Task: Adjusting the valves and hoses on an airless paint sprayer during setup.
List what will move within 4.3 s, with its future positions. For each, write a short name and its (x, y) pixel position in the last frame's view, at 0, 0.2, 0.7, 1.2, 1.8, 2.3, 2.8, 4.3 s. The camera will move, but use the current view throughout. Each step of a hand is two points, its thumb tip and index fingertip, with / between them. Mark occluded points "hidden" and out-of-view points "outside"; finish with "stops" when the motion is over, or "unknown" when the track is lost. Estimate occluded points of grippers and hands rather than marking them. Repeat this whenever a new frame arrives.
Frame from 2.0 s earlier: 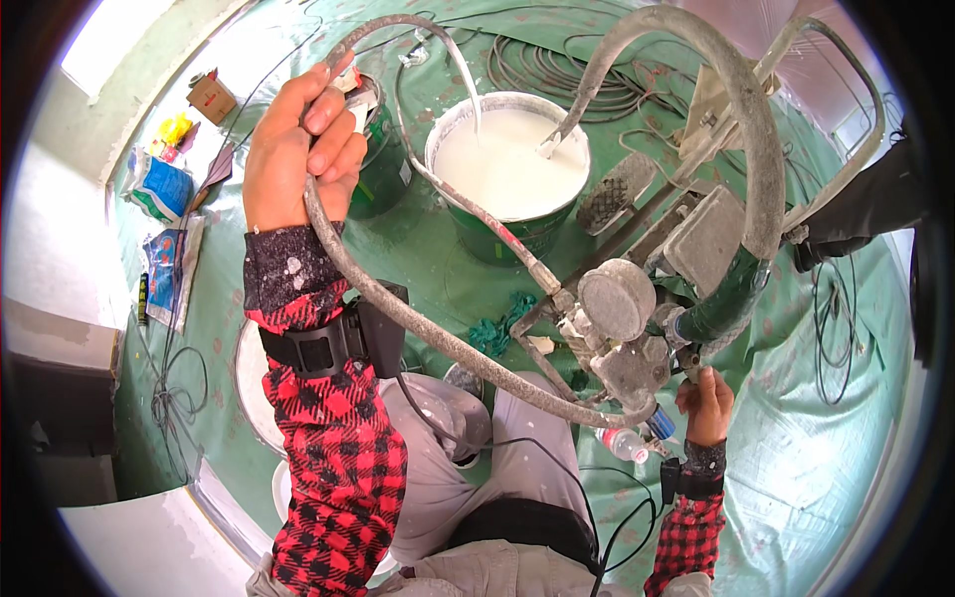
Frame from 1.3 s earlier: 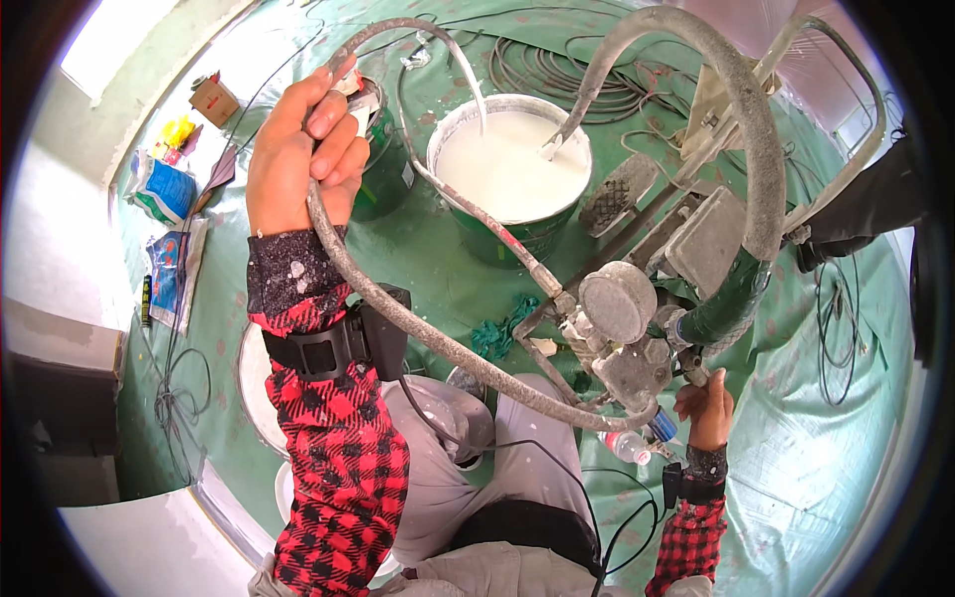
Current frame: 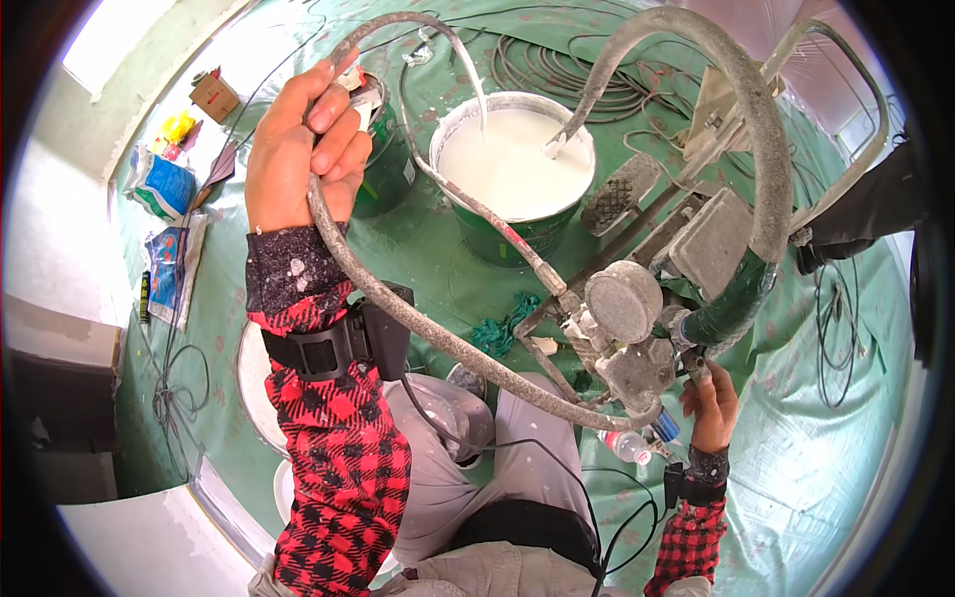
thin gray paint return hose: (319, 213) (321, 213) (321, 216) (297, 204) (314, 217) (318, 214) (325, 213) (296, 209)
left hand: (323, 70)/(343, 69) (321, 70)/(351, 60) (322, 73)/(343, 69) (323, 62)/(353, 48) (320, 71)/(354, 59) (323, 74)/(351, 64) (331, 69)/(358, 62) (322, 69)/(356, 56)
right hand: (710, 376)/(697, 370) (709, 376)/(698, 369) (714, 374)/(692, 378) (716, 370)/(689, 382) (664, 423)/(657, 427) (670, 417)/(651, 428) (683, 414)/(653, 437) (660, 426)/(648, 444)

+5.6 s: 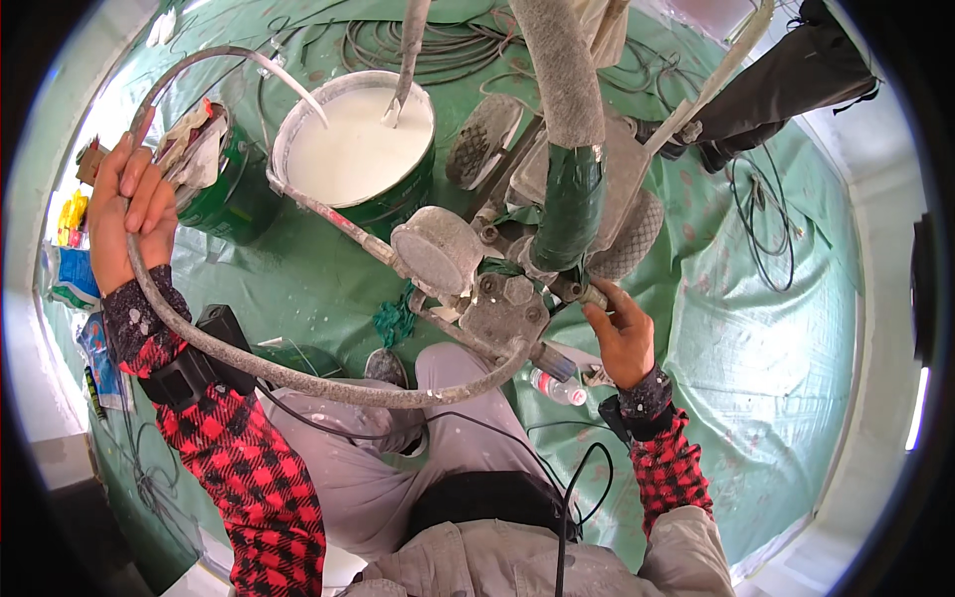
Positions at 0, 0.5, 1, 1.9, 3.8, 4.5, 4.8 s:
thin gray paint return hose: (139, 269) (140, 269) (140, 272) (148, 298) (242, 250) (261, 248) (279, 247)
left hand: (125, 144)/(148, 116) (127, 139)/(153, 112) (127, 144)/(154, 111) (126, 158)/(154, 120) (115, 161)/(119, 172) (125, 150)/(131, 159) (131, 141)/(137, 149)
right hand: (590, 310)/(597, 285) (589, 310)/(594, 286) (588, 303)/(592, 281) (590, 291)/(592, 269) (425, 341)/(434, 270) (434, 358)/(432, 287) (490, 375)/(462, 355)

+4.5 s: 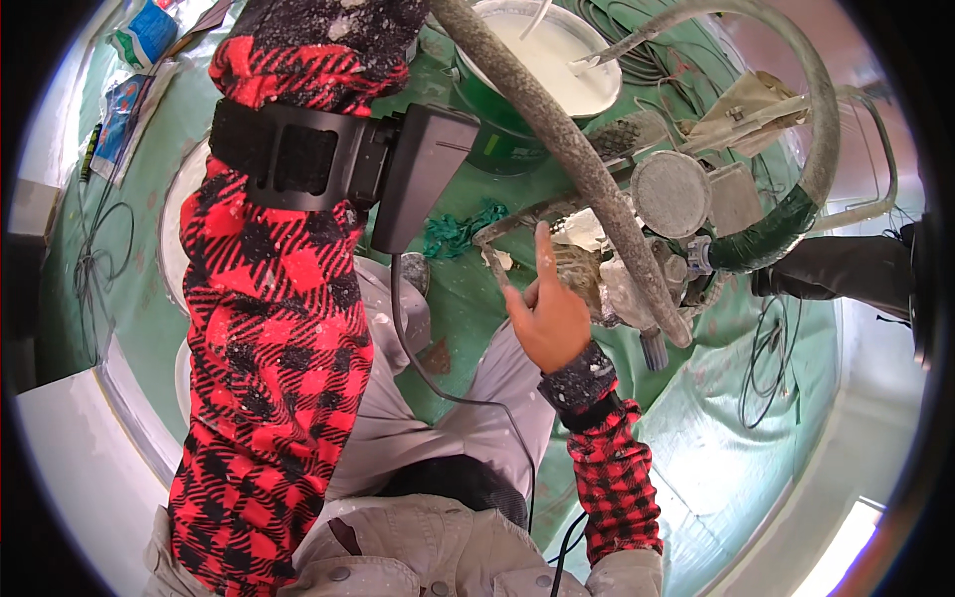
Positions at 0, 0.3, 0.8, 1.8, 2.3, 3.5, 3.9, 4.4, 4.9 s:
thin gray paint return hose: (497, 67) (509, 83) (313, 14) (347, 23) (341, 55) (369, 26) (332, 15) (344, 20) (366, 27)
right hand: (513, 293)/(560, 228) (577, 339)/(558, 306) (629, 381)/(653, 347) (532, 424)/(557, 415) (539, 423)/(560, 415) (558, 451)/(537, 437) (557, 443)/(550, 439) (678, 372)/(652, 363) (660, 337)/(621, 357)

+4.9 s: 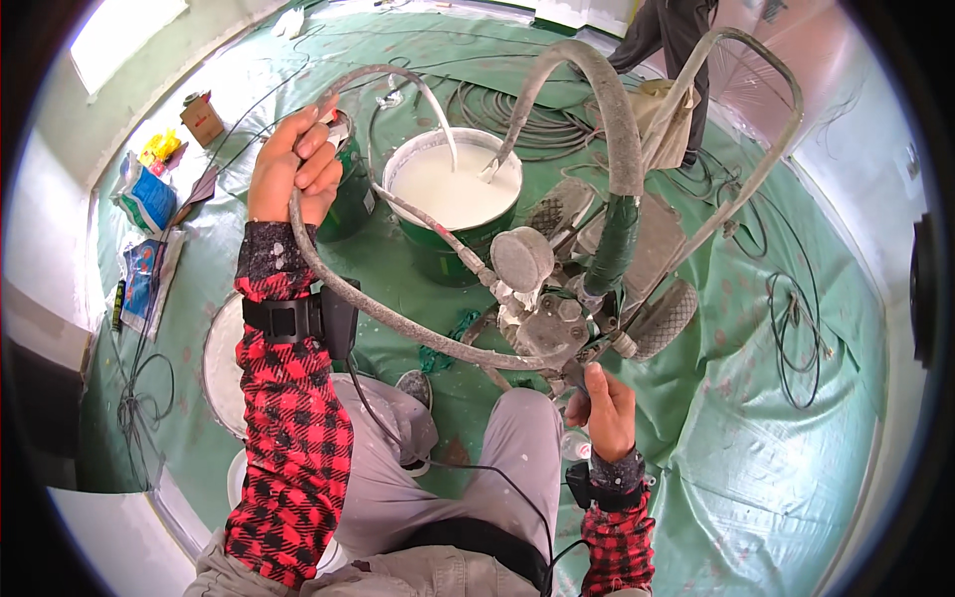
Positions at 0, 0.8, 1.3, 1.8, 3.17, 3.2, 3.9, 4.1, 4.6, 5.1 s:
right hand: (597, 365)/(575, 395) (581, 379)/(583, 377) (574, 388)/(595, 369) (585, 391)/(596, 379) (636, 369)/(632, 361) (645, 366)/(642, 358) (635, 343)/(626, 340) (634, 343)/(625, 339) (637, 343)/(629, 340) (625, 347)/(627, 337)

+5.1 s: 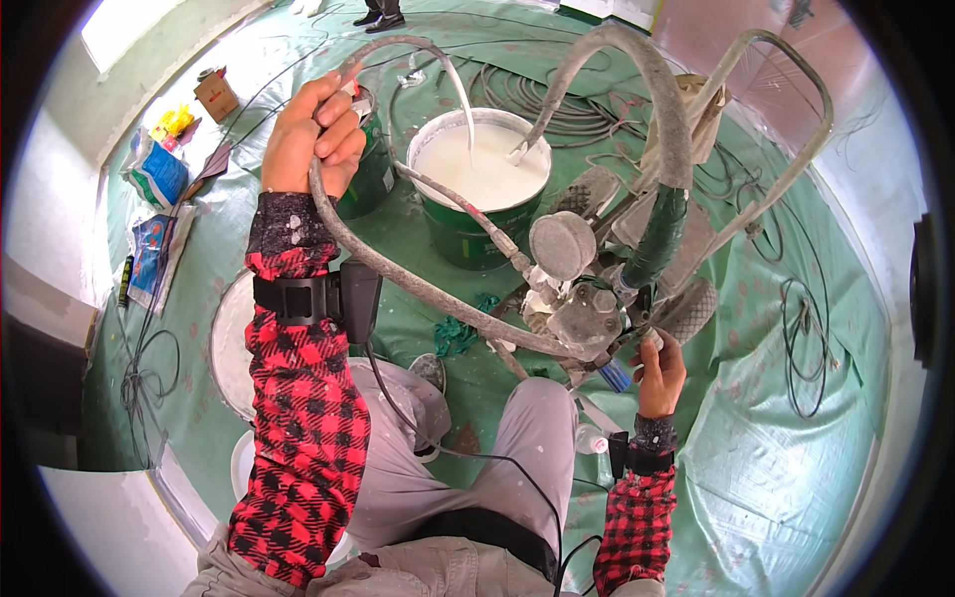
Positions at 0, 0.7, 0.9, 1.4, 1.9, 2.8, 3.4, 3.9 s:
right hand: (648, 341)/(650, 331) (658, 340)/(654, 335) (647, 338)/(639, 342) (667, 333)/(646, 342) (654, 340)/(655, 329) (663, 326)/(643, 351) (651, 338)/(654, 332) (666, 321)/(639, 347)

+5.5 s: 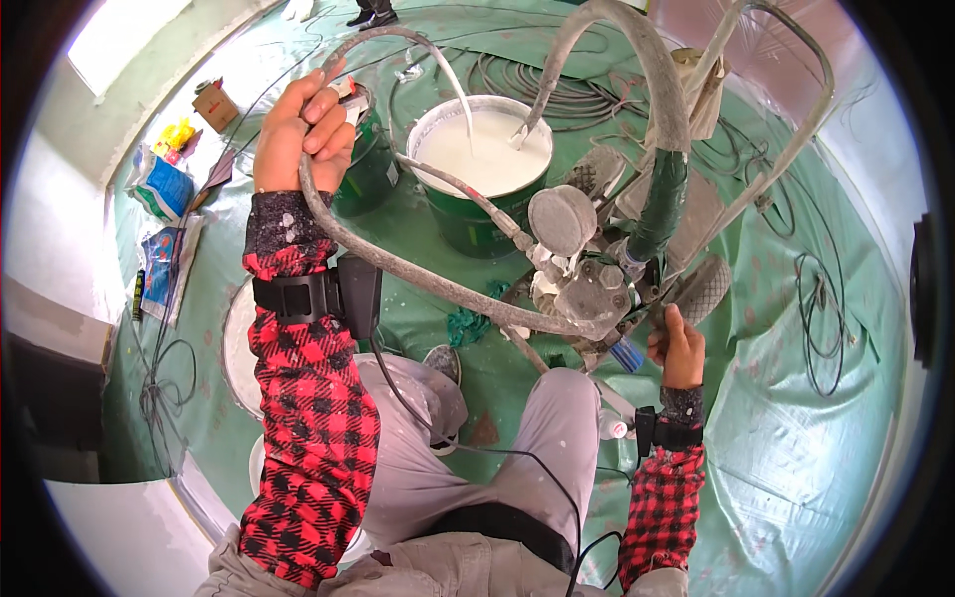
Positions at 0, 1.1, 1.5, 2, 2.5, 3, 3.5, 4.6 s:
left hand: (315, 77)/(342, 66) (316, 76)/(327, 77) (315, 75)/(321, 82) (313, 78)/(326, 77) (317, 75)/(333, 72) (318, 75)/(331, 76) (316, 76)/(327, 77) (314, 74)/(333, 70)

